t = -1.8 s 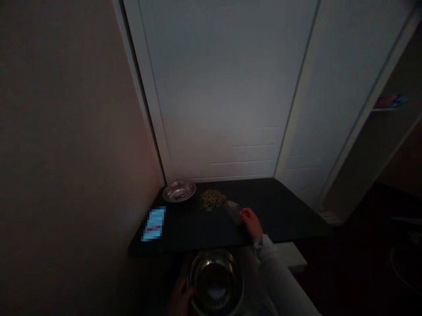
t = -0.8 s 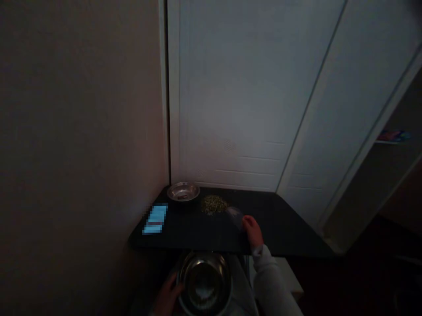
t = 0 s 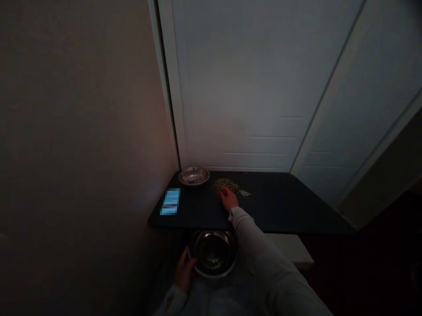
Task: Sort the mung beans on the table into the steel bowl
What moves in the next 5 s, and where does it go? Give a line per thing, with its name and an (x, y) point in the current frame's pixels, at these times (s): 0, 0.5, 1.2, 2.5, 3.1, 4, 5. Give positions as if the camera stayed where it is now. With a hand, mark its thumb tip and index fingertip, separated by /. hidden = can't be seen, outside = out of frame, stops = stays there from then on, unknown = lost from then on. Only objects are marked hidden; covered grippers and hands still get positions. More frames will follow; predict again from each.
translucent plastic scraper: (218, 193) (213, 198) (212, 202) (209, 217) (216, 204) (238, 202) (236, 195)
right hand: (221, 193)/(220, 192) (220, 196)/(218, 194) (219, 201)/(217, 199) (217, 216)/(216, 215) (223, 206)/(222, 206) (245, 204)/(246, 205) (245, 193)/(245, 192)

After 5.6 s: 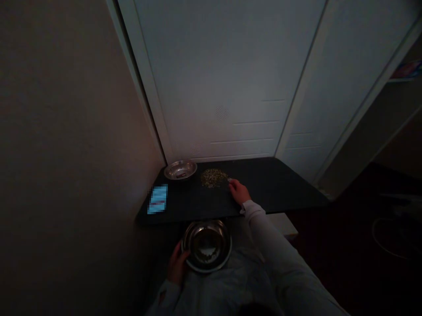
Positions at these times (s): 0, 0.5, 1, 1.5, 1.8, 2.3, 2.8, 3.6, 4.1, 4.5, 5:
deep steel bowl: (206, 245) (207, 245) (207, 245) (207, 245) (208, 244) (221, 241) (220, 241) (217, 240) (211, 240) stops
translucent plastic scraper: (223, 185) (224, 185) (223, 186) (222, 189) (221, 190) (219, 194) (218, 200) (218, 208) (201, 204) (201, 211) (226, 183)
left hand: (187, 249)/(184, 239) (188, 249)/(184, 239) (188, 249)/(184, 239) (188, 249)/(184, 239) (189, 248)/(186, 238) (203, 243)/(199, 231) (201, 243)/(196, 232) (199, 244)/(195, 232) (192, 244)/(188, 234) stops
right hand: (230, 186)/(229, 185) (232, 186)/(231, 186) (231, 186)/(230, 187) (229, 189)/(229, 189) (228, 189)/(228, 190) (226, 193)/(227, 194) (225, 198)/(225, 199) (224, 207)/(224, 206) (208, 201)/(208, 201) (208, 209)/(208, 208) (231, 181)/(231, 182)

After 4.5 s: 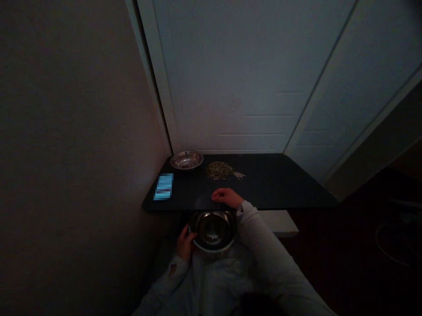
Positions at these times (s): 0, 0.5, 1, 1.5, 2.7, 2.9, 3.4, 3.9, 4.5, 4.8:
translucent plastic scraper: (205, 201) (231, 176) (228, 177) (228, 178) (227, 181) (227, 181) (229, 180) (224, 183) (222, 185) (219, 185)
right hand: (213, 200)/(212, 199) (237, 174)/(237, 175) (236, 177)/(235, 177) (235, 178)/(234, 178) (234, 179)/(233, 181) (234, 179)/(233, 181) (236, 178)/(235, 180) (231, 181)/(231, 182) (230, 183)/(229, 184) (227, 183)/(227, 185)

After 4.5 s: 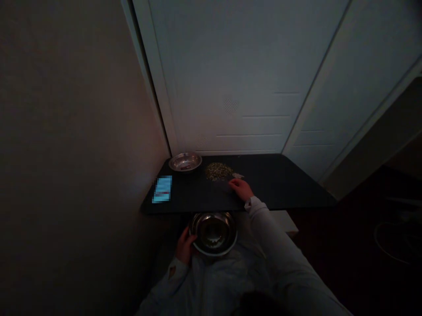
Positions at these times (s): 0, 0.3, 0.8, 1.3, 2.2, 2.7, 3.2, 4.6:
translucent plastic scraper: (222, 186) (219, 186) (209, 192) (206, 200) (217, 187) (227, 173) (216, 175) (213, 180)
right hand: (229, 183)/(228, 185) (226, 184)/(226, 186) (216, 189)/(215, 190) (213, 196)/(213, 196) (225, 186)/(225, 186) (233, 171)/(234, 172) (223, 175)/(222, 175) (220, 178)/(220, 178)

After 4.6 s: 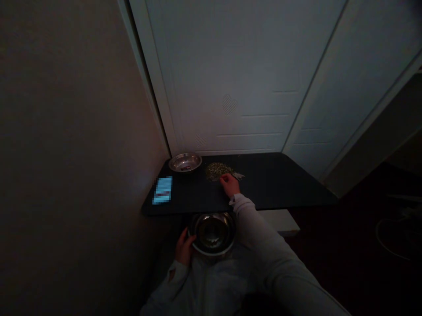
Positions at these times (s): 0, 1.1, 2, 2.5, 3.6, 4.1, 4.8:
translucent plastic scraper: (214, 180) (208, 186) (204, 203) (203, 204) (205, 196) (228, 178) (225, 180)
right hand: (221, 179)/(220, 179) (214, 185)/(214, 185) (211, 201)/(211, 199) (211, 202)/(212, 200) (213, 197)/(213, 196) (234, 175)/(234, 175) (232, 178)/(231, 178)

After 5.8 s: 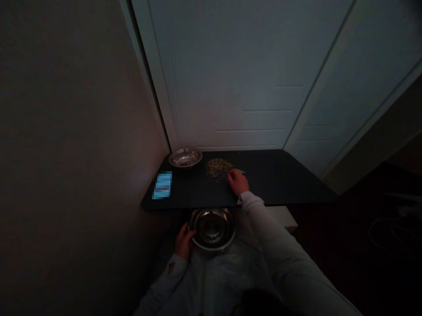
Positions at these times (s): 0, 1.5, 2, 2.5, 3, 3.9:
translucent plastic scraper: (222, 176) (218, 178) (218, 179) (218, 179) (218, 180) (215, 184)
right hand: (229, 175)/(228, 175) (226, 177)/(226, 177) (225, 178)/(225, 178) (225, 178)/(225, 178) (225, 178)/(225, 178) (222, 183)/(222, 183)

